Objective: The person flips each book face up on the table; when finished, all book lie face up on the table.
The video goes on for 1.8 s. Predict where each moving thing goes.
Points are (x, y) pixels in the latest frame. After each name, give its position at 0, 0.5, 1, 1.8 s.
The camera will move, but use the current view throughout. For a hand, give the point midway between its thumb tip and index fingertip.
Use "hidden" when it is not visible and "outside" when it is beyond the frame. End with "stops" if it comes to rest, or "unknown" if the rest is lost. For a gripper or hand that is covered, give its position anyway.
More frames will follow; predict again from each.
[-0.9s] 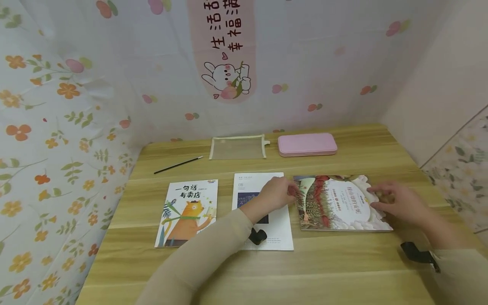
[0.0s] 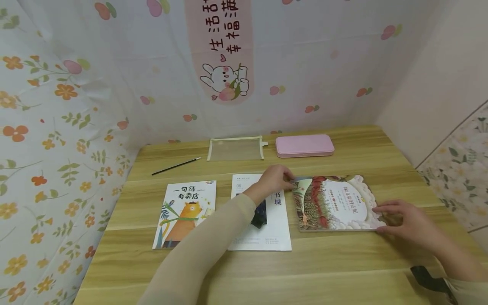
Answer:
left hand: (297, 183) (296, 189) (297, 200) (306, 221)
right hand: (378, 222) (379, 215) (381, 203) (373, 185)

